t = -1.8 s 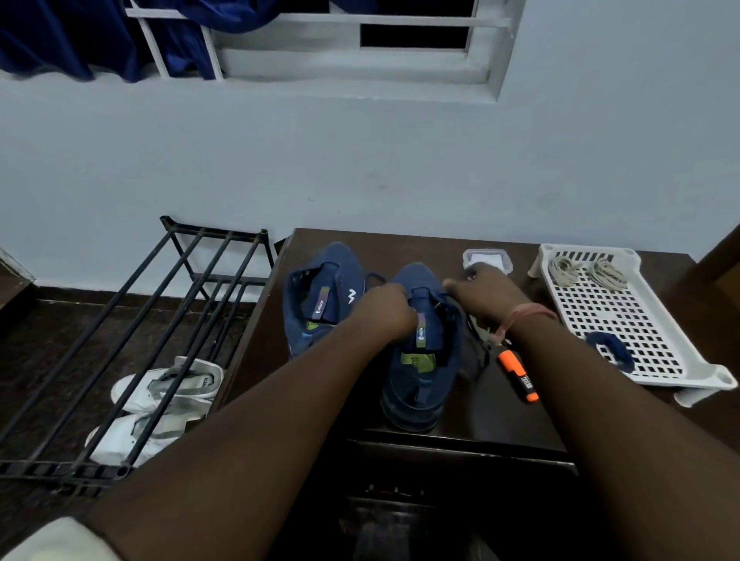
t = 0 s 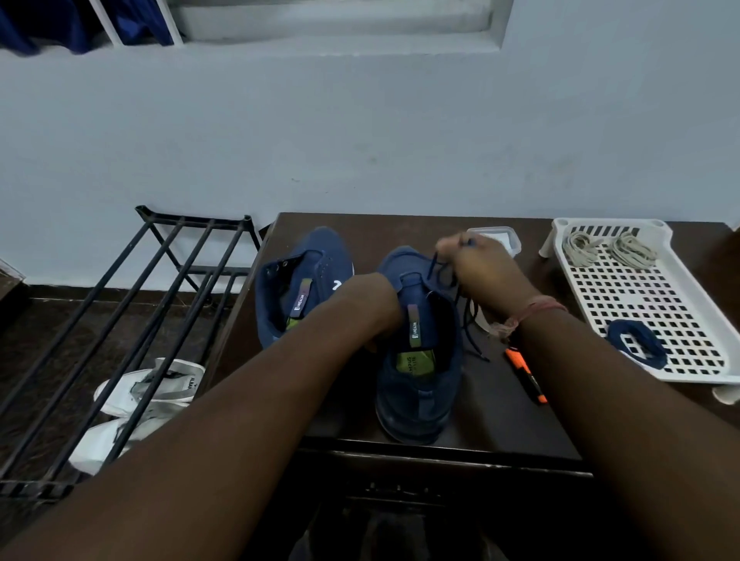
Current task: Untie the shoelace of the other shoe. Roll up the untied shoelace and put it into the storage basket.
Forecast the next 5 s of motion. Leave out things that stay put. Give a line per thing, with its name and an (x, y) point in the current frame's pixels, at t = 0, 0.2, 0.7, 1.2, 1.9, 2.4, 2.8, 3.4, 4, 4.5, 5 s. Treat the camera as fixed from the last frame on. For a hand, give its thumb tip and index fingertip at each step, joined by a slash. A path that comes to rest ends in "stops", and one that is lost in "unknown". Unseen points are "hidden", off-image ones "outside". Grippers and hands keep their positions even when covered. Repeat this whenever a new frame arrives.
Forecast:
navy blue shoelace: (456, 287) (479, 236) (454, 291) (465, 264) (502, 391) (487, 391) (501, 387) (501, 374) (498, 387) (487, 359) (489, 358)
left hand: (386, 319)/(374, 314) (389, 318)/(378, 314) (384, 322)/(375, 320) (409, 268)/(374, 224) (425, 310)/(454, 304) (382, 226)/(383, 205) (393, 251)/(393, 237) (431, 285)/(470, 274) (373, 238)/(398, 235) (419, 250)/(458, 249) (389, 236)/(413, 253)
right hand: (443, 247)/(437, 260) (496, 176)/(490, 201) (452, 261)/(447, 270) (460, 227)/(468, 245) (449, 249)/(443, 262) (395, 293)/(412, 315) (410, 287)/(424, 305) (456, 232)/(450, 242) (406, 279)/(407, 297) (443, 246)/(429, 262) (426, 244)/(423, 259)

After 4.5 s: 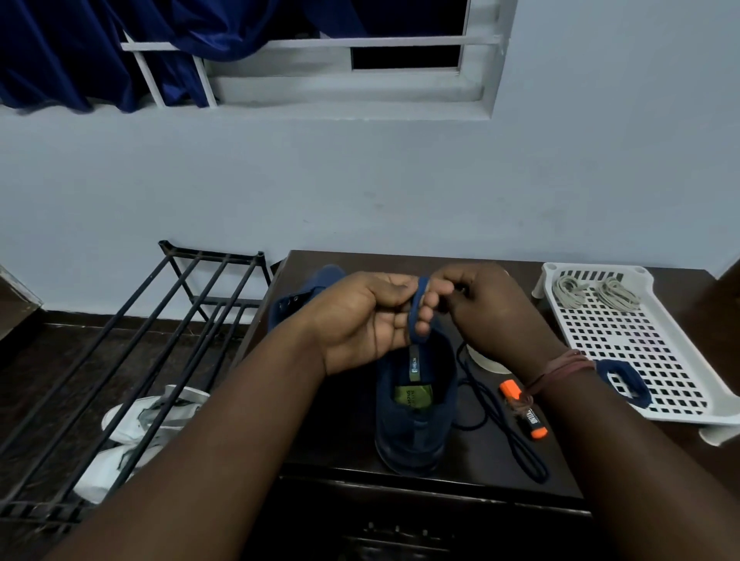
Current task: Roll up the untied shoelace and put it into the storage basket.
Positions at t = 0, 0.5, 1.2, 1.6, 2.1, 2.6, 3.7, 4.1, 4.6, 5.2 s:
navy blue shoelace: (476, 391) (479, 390) (383, 287) (409, 317) (387, 273) (411, 317) (402, 280) (387, 271) (382, 282) (405, 295)
left hand: (416, 292)/(450, 292) (391, 278)/(412, 293) (377, 271)/(397, 266) (418, 294)/(436, 325) (376, 262)/(394, 257) (419, 280)/(442, 299) (398, 254)/(428, 256) (380, 264)/(398, 254) (382, 277)/(398, 265) (403, 278)/(437, 272)
right hand: (439, 288)/(426, 302) (423, 287)/(420, 300) (402, 316)/(414, 335) (432, 277)/(428, 279) (397, 321)/(420, 341) (439, 272)/(432, 281) (422, 290)/(414, 306) (406, 294)/(407, 305) (405, 293)/(401, 288) (422, 280)/(407, 282)

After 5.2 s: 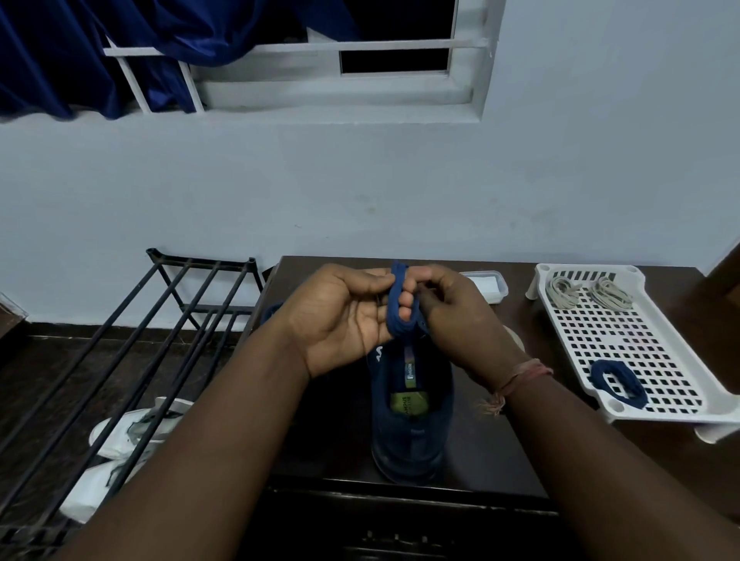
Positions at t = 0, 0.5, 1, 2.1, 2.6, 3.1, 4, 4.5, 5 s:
navy blue shoelace: (399, 301) (391, 285) (391, 301) (384, 289) (389, 287) (387, 286) (417, 284) (429, 286) (467, 273)
left hand: (397, 284)/(431, 276) (384, 269)/(419, 259) (387, 281)/(425, 275) (378, 282)/(397, 268) (383, 285)/(393, 268) (369, 268)/(394, 268) (409, 258)/(424, 277) (455, 309)/(458, 296) (440, 310)/(468, 292)
right hand: (416, 284)/(401, 287) (377, 290)/(376, 285) (404, 295)/(394, 276) (411, 294)/(413, 282) (412, 293)/(399, 281) (381, 298)/(394, 291) (424, 298)/(417, 308) (438, 308)/(438, 309) (480, 288)/(480, 278)

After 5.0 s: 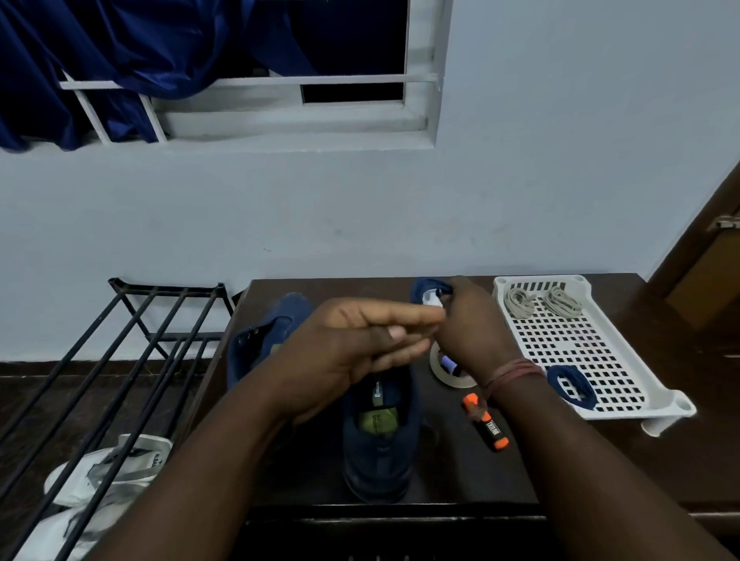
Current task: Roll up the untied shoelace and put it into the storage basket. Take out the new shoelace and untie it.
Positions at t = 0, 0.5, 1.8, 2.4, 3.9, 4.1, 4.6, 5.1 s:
navy blue shoelace: (428, 290) (473, 321) (613, 385) (622, 384) stops
beige shoelace: (519, 304) (519, 304) (519, 304) (519, 304) (516, 301) (510, 301) (508, 295) (405, 312)
left hand: (395, 331)/(421, 312) (491, 300)/(483, 295) (611, 359)/(597, 363) (539, 342)/(544, 348) (481, 332)/(481, 315) (483, 328)/(486, 316) (489, 305)/(485, 315) (402, 310)/(407, 309)
right hand: (437, 305)/(437, 296) (474, 331)/(484, 333) (620, 373)/(645, 367) (559, 357)/(562, 349) (530, 318)/(532, 301) (523, 316)/(519, 307) (514, 305)/(520, 298) (425, 321)/(432, 305)

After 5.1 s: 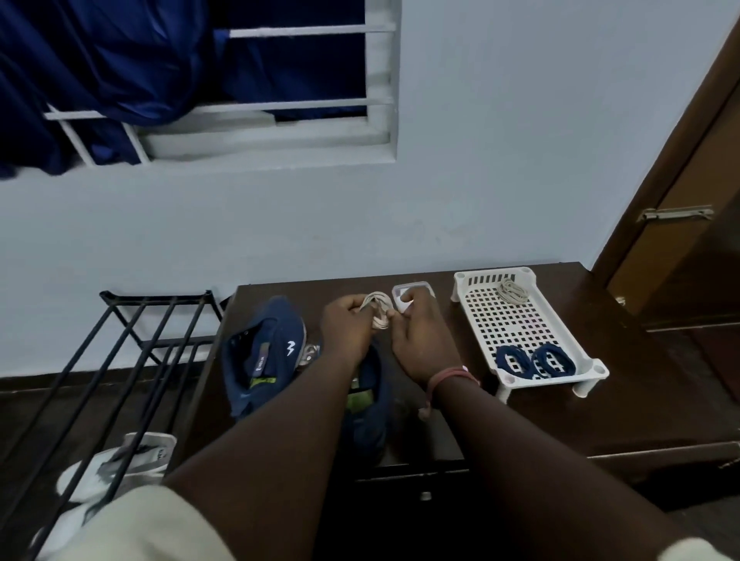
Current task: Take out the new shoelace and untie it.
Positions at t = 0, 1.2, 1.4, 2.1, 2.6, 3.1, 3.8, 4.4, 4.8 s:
beige shoelace: (377, 308) (332, 316) (344, 320) (348, 314) (330, 305) (350, 302) (336, 331) (334, 341) (298, 328)
left hand: (373, 307)/(377, 305) (316, 310)/(318, 316) (281, 303)/(286, 313) (353, 324)/(356, 322) (309, 333)/(297, 332) (230, 269)/(239, 268) (339, 300)/(341, 296) (320, 278)/(333, 284) (217, 281)/(231, 277)
right hand: (391, 315)/(397, 301) (356, 311)/(348, 327) (372, 295)/(358, 304) (372, 268)/(361, 286) (443, 233)/(429, 255) (403, 255)/(400, 278) (355, 285)/(359, 301) (355, 283)/(361, 298) (394, 285)/(395, 308)

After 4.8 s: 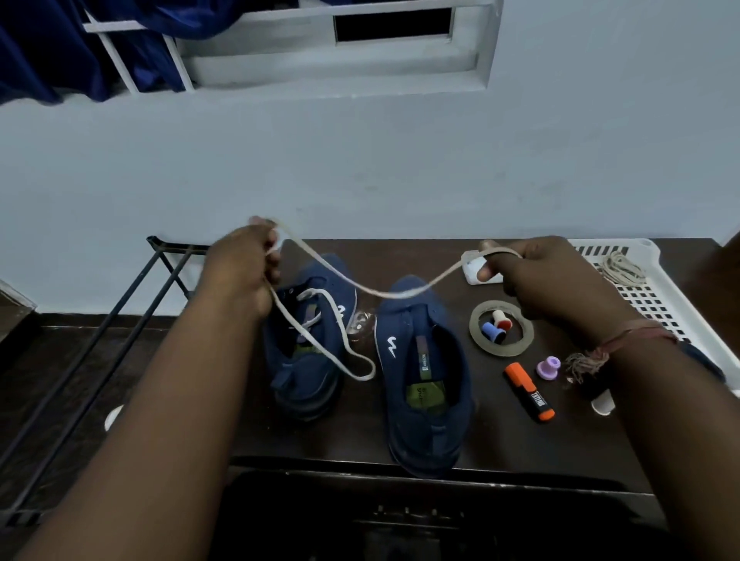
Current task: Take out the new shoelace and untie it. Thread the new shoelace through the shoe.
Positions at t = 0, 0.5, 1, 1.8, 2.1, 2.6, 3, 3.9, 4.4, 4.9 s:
beige shoelace: (353, 291) (373, 325) (399, 271) (367, 337) (362, 347) (385, 309) (367, 367) (346, 282) (352, 297) (350, 291)
navy blue sneaker: (423, 375) (423, 375) (423, 375) (423, 375) (423, 375) (428, 382) (436, 388) (438, 388) (439, 389) (432, 392)
left hand: (259, 226)/(275, 222) (331, 299)/(341, 302) (366, 198)/(375, 187) (401, 277)/(412, 276) (404, 282)/(399, 297) (381, 306)/(382, 317) (390, 319)/(399, 327) (415, 318)/(402, 317) (407, 328)/(403, 343) (403, 334)/(397, 334)
right hand: (487, 244)/(485, 275) (441, 251)/(447, 291) (454, 240)/(448, 274) (413, 275)/(423, 272) (427, 291)/(431, 300) (435, 334)/(426, 332) (441, 333)/(437, 333) (440, 334)/(438, 332) (442, 320)/(440, 322) (417, 320)/(418, 315)

